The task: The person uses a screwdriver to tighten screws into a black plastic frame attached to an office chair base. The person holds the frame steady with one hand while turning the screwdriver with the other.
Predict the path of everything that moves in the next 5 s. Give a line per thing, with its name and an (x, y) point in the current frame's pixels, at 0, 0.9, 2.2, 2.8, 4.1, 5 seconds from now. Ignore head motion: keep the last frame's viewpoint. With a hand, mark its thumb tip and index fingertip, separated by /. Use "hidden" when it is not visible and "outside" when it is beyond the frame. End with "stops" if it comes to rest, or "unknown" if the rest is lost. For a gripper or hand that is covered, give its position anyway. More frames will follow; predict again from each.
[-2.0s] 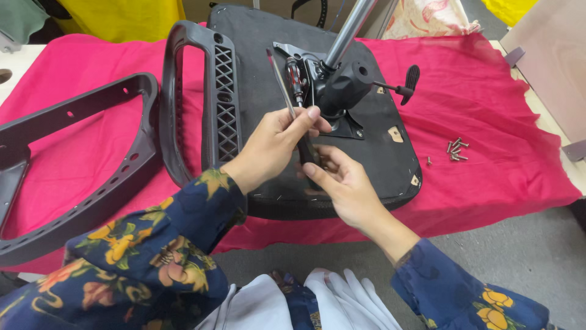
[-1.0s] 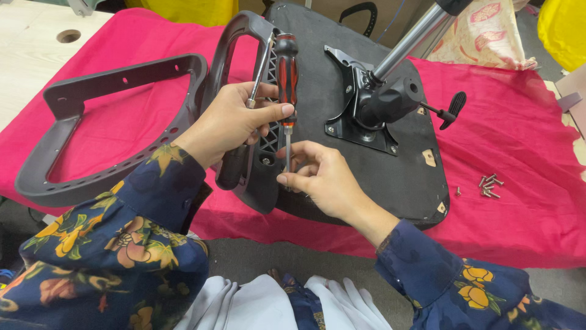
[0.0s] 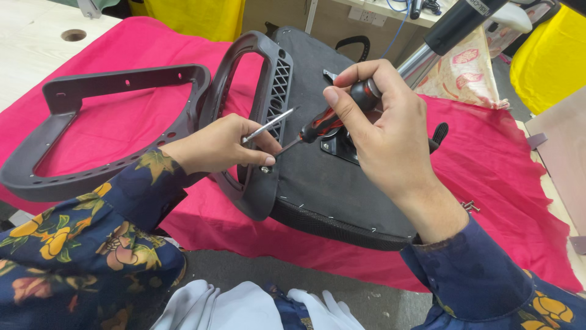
black-handled screwdriver: (234, 147) (230, 155) (222, 162) (222, 157) (285, 158) (346, 149)
red and black screwdriver: (320, 125) (319, 130) (292, 134) (301, 142) (273, 139) (249, 145)
left hand: (272, 162)/(278, 154) (273, 159)/(278, 163) (258, 140)/(240, 146) (258, 141)/(233, 152) (282, 123)/(292, 101) (273, 186)/(276, 161)
right hand: (330, 88)/(342, 83) (324, 99)/(335, 94) (292, 142)/(297, 117) (310, 151)/(302, 142) (280, 184)/(292, 155) (336, 138)/(357, 134)

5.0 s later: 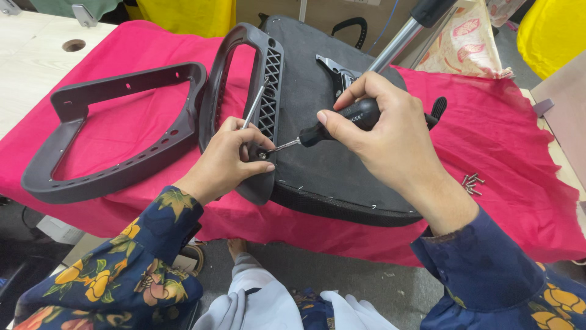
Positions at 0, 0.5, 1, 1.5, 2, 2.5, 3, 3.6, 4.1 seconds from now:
black-handled screwdriver: (334, 126) (318, 120) (319, 117) (314, 124) (320, 104) (313, 112) (302, 93) (310, 105) (298, 104)
left hand: (270, 172)/(271, 148) (272, 171)/(270, 149) (271, 162)/(269, 151) (269, 160)/(263, 152) (270, 160)/(268, 154) (269, 159)/(265, 153) (274, 178)/(269, 133) (275, 172)/(240, 118) (274, 172)/(240, 117)
right hand: (323, 116)/(345, 110) (310, 105)/(331, 99) (308, 101)/(331, 96) (355, 33)/(346, 98) (352, 30)/(337, 69) (347, 33)/(352, 83) (278, 61)/(293, 75) (297, 106)/(319, 106) (299, 122)/(295, 99)

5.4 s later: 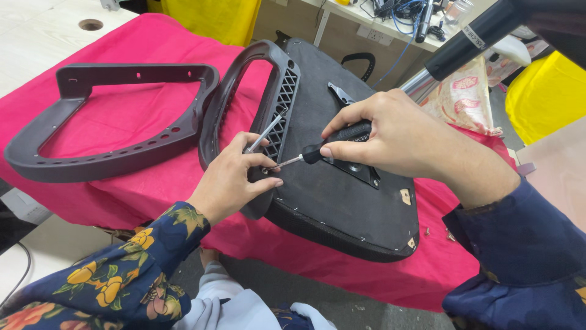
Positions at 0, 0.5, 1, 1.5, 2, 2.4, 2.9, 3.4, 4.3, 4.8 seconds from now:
black-handled screwdriver: (325, 147) (325, 137) (330, 134) (327, 142) (332, 142) (330, 139) (328, 134) (324, 138) (328, 144) (322, 136)
left hand: (279, 185)/(275, 169) (274, 175)/(275, 166) (275, 172)/(278, 163) (275, 175)/(277, 165) (275, 175)/(277, 166) (274, 176)/(275, 167) (278, 187)/(280, 159) (278, 188)/(280, 156) (276, 174)/(276, 167) (278, 175)/(276, 167)
right hand: (331, 154)/(332, 137) (324, 143)/(333, 136) (338, 151)/(324, 131) (337, 158)/(320, 138) (338, 160)/(336, 131) (332, 136)/(335, 127) (324, 135)/(330, 124) (328, 150)/(321, 131) (328, 142)/(339, 133) (320, 133)/(332, 124)

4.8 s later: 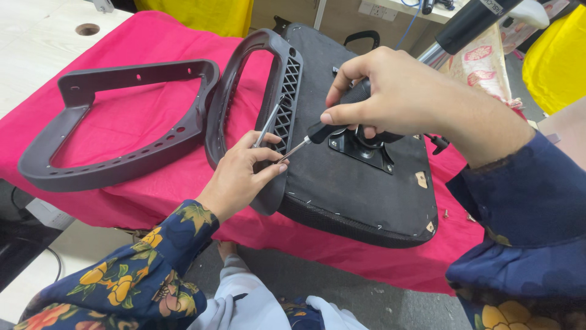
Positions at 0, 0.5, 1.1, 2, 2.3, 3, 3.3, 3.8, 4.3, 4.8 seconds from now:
black-handled screwdriver: (328, 125) (328, 127) (327, 128) (331, 131) (333, 132) (335, 130) (338, 135) (343, 140) (338, 130) (333, 125)
left hand: (284, 168)/(282, 160) (283, 165)/(283, 159) (282, 168)/(281, 160) (281, 168)/(280, 161) (281, 167)/(280, 160) (282, 169)/(278, 162) (282, 171)/(278, 161) (284, 182)/(281, 157) (285, 177)/(280, 163) (284, 173)/(280, 164)
right hand: (325, 122)/(337, 110) (323, 117)/(341, 115) (332, 143)/(326, 122) (329, 127)/(327, 100) (328, 145)/(337, 123) (343, 148)/(331, 121) (353, 153)/(333, 135) (344, 148)/(341, 127) (349, 142)/(339, 114) (343, 138)/(331, 110)

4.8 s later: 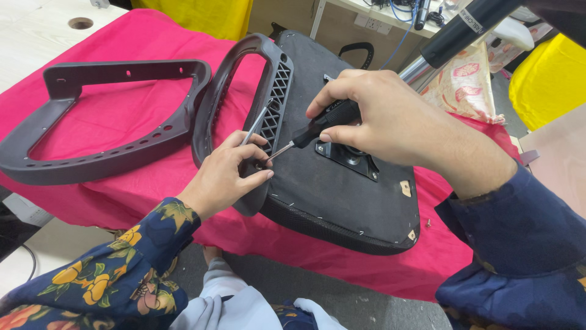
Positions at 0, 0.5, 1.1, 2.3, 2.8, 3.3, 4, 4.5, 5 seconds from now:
black-handled screwdriver: (317, 128) (316, 130) (302, 131) (321, 137) (318, 134) (317, 136) (316, 135) (310, 134) (318, 137)
left hand: (269, 174)/(265, 165) (268, 168)/(264, 163) (270, 179)/(263, 166) (271, 177)/(264, 168) (270, 172)/(266, 163) (269, 173)/(265, 163) (268, 173)/(263, 163) (271, 176)/(271, 153) (270, 171)/(261, 165)
right hand: (326, 142)/(315, 114) (307, 130)/(323, 120) (307, 144)/(298, 130) (320, 146)/(321, 116) (327, 148)/(321, 124) (313, 142)/(318, 129) (324, 146)/(318, 124) (329, 148)/(304, 138) (328, 152)/(304, 120)

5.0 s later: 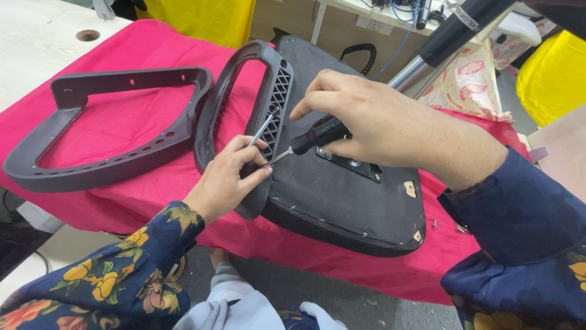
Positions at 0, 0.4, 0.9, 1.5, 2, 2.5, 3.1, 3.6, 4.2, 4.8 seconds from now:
black-handled screwdriver: (313, 138) (316, 141) (312, 132) (308, 131) (301, 122) (311, 131) (302, 128) (308, 131) (312, 132) (307, 129)
left hand: (268, 172)/(260, 167) (268, 171)/(263, 167) (270, 171)/(264, 168) (269, 171)/(262, 169) (268, 171)/(264, 161) (273, 184)/(257, 163) (272, 183)/(264, 156) (269, 179)/(261, 160) stops
right hand: (323, 153)/(299, 121) (301, 134)/(321, 117) (301, 127)/(326, 118) (301, 130)/(317, 111) (298, 124)/(309, 103) (305, 122)/(327, 121) (310, 140)/(308, 117) (313, 139)/(319, 118) (315, 137)/(324, 117) (308, 129)/(322, 116)

